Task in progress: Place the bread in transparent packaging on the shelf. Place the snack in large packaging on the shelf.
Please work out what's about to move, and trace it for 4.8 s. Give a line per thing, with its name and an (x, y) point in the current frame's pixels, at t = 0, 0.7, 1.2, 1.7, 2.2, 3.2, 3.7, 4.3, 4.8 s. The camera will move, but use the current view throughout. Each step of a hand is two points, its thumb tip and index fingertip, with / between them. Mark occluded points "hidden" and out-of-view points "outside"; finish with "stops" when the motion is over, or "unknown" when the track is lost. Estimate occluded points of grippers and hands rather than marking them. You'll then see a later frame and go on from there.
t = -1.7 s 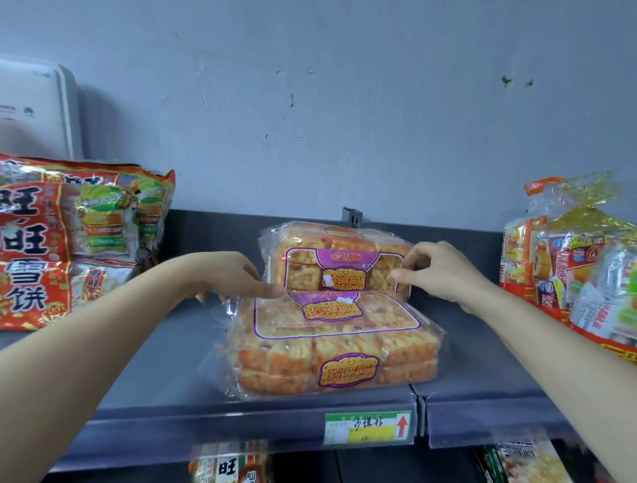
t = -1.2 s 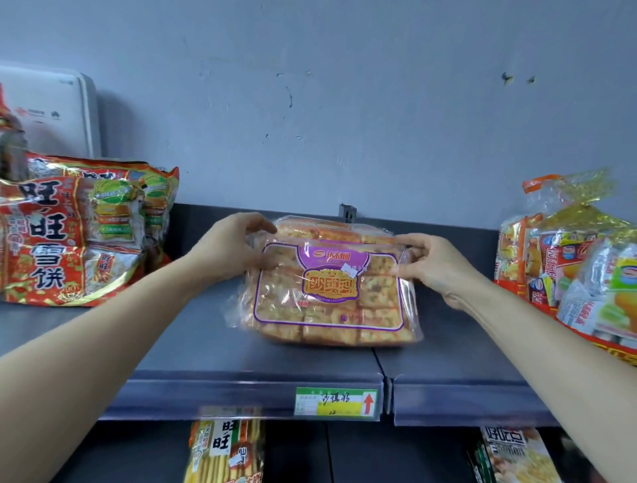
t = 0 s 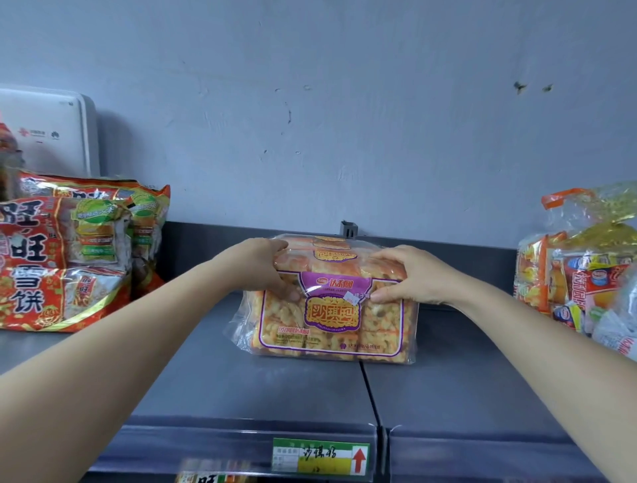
clear pastry pack with purple label: (330, 314) (330, 316) (372, 312) stops
large snack cake bag with gold top: (619, 324) (619, 324) outside outside outside (619, 336) (633, 340) outside (621, 333)
left hand: (300, 296)/(287, 241) (388, 268)/(376, 233) outside/(592, 291) outside/(629, 301) outside/(623, 271) outside/(608, 243) outside/(560, 253) outside/(598, 220) (629, 248)/(589, 211)
right hand: (369, 300)/(366, 252) (465, 274)/(467, 243) outside outside outside (607, 236)/(624, 236) unknown

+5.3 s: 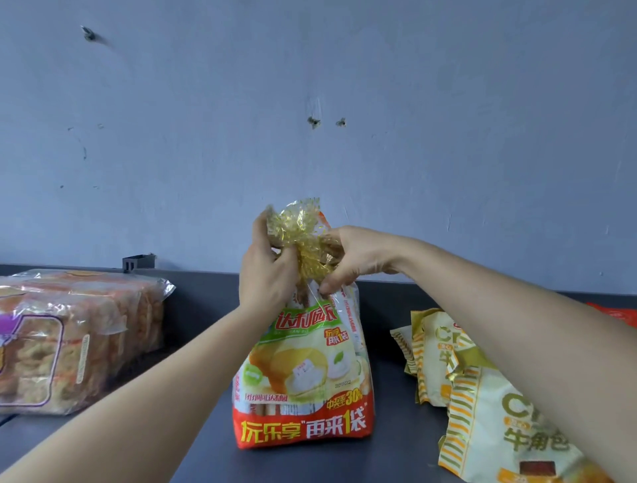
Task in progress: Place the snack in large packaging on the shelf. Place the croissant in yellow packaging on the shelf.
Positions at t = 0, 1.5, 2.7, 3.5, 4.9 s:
yellow croissant bag: (518, 428) (553, 430) (589, 435) (517, 398) (498, 325)
yellow croissant bag: hidden hidden hidden (557, 262) outside
left hand: (288, 244)/(278, 212) (550, 419)/(496, 332) (619, 447)/(519, 350) (532, 382)/(466, 273) (608, 295)/(543, 292)
right hand: (319, 297)/(308, 259) (560, 362)/(523, 321) (605, 362)/(603, 352) outside outside

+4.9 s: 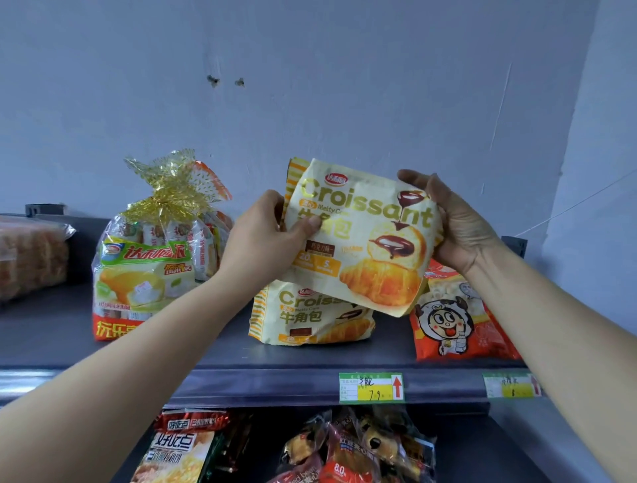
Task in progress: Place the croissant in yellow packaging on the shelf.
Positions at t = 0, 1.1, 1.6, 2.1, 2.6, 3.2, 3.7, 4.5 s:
yellow croissant bag: (312, 314) (312, 314) (312, 314) (312, 314) (312, 314) (312, 314) (312, 314) (314, 244)
yellow croissant bag: (360, 237) (313, 299) (322, 312) (318, 317) (321, 320) (320, 321) (325, 318) (316, 303)
left hand: (321, 211)/(295, 213) (286, 302)/(280, 279) (313, 313)/(284, 267) (302, 322)/(251, 242) (300, 321)/(251, 245) (300, 323)/(253, 248) (316, 334)/(273, 254) (308, 271)/(271, 221)
right hand: (433, 186)/(395, 179) (357, 258)/(351, 258) (362, 221)/(346, 252) (351, 220)/(342, 245) (331, 250)/(335, 264) (345, 262)/(348, 266) (343, 240)/(351, 238) (350, 260)/(327, 245)

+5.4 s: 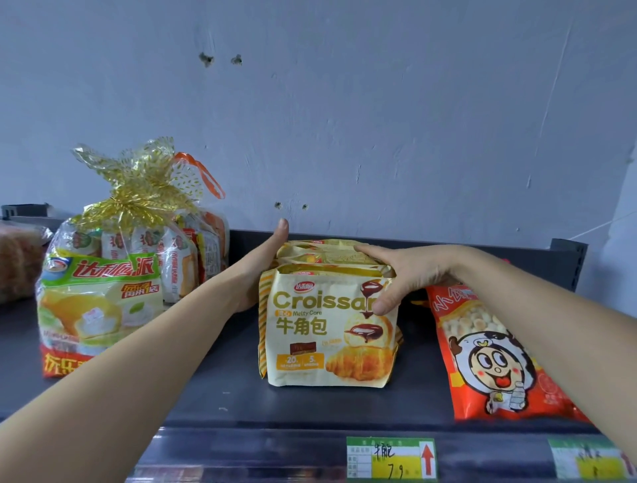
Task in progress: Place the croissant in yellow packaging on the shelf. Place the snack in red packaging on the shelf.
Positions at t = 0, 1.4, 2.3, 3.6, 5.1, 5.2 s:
yellow croissant bag: (323, 257) (298, 267) stops
yellow croissant bag: (328, 325) (336, 336) (322, 324) stops
red snack bags with cow cartoon: (488, 349) (491, 338) (520, 313) (516, 302) (485, 293) (489, 290)
red snack bag with cow cartoon: hidden hidden hidden (540, 343) (499, 259) (507, 255)
left hand: (297, 224)/(306, 261) (401, 285)/(405, 243) (486, 288)/(466, 284) (517, 316)/(478, 278) (463, 248)/(450, 230) (469, 248)/(453, 230)
right hand: (376, 318)/(351, 249) (458, 272)/(477, 254) (528, 298)/(533, 299) (500, 314)/(506, 307) (471, 281)/(479, 271) (476, 272)/(485, 267)

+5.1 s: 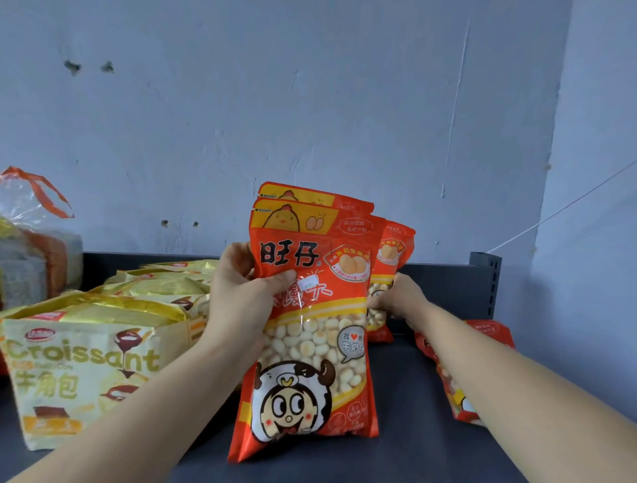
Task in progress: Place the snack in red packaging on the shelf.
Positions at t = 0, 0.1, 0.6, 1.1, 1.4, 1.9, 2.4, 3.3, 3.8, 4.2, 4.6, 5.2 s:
red snack bags with cow cartoon: (311, 327) (323, 321) (346, 309) (361, 308) (358, 297) (363, 295) (364, 297) (327, 309) (337, 214) stops
red snack bag with cow cartoon: (388, 279) (394, 274) (354, 206) (358, 210) (359, 202) (360, 203) (360, 203) hidden hidden hidden hidden hidden
red snack bag with bee cartoon: (466, 376) (466, 376) (466, 376) (466, 376) (466, 376) (466, 376) (492, 376) (453, 278) (371, 336) (376, 315) (371, 310) (371, 313)
left hand: (296, 271)/(274, 250) (308, 270)/(285, 249) (332, 258)/(314, 248) (331, 261)/(308, 258) (331, 261)/(325, 256) (360, 314)/(327, 282) (372, 319)/(318, 252) (349, 282)/(345, 284) (349, 374)/(328, 340) (341, 356)/(328, 324) (341, 353)/(325, 326) (353, 391)/(322, 335)
right hand: (362, 304)/(370, 293) (364, 295)/(374, 288) (398, 242)/(382, 263) (380, 288)/(386, 255) (385, 250)/(391, 240) (418, 246)/(416, 256) (494, 366)/(507, 365) (496, 257)/(494, 260) (393, 344)/(399, 318) (429, 272)/(430, 276) (419, 264)/(427, 272) (419, 275)/(435, 272)

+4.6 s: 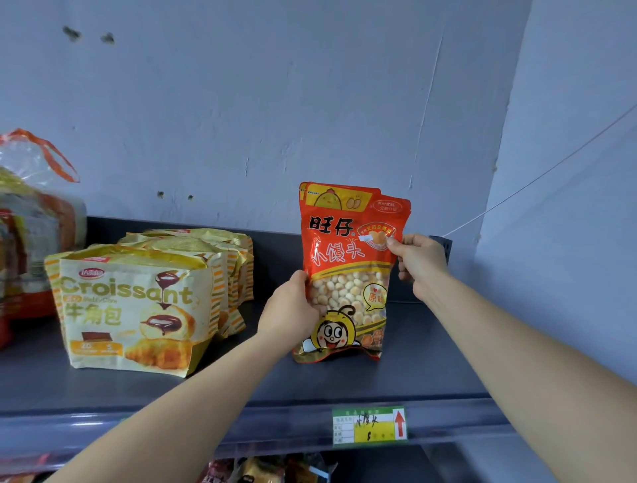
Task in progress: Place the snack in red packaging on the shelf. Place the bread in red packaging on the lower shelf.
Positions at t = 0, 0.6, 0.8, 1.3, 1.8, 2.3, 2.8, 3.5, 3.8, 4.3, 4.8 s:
left hand: (325, 302)/(313, 283) (334, 329)/(311, 290) (326, 323)/(305, 279) (275, 344)/(269, 325) outside outside outside outside outside outside outside
right hand: (388, 238)/(393, 244) (388, 245)/(399, 244) (378, 250)/(385, 247) (325, 292)/(328, 294) (263, 453)/(257, 472) outside outside outside outside outside (244, 465)/(257, 449)

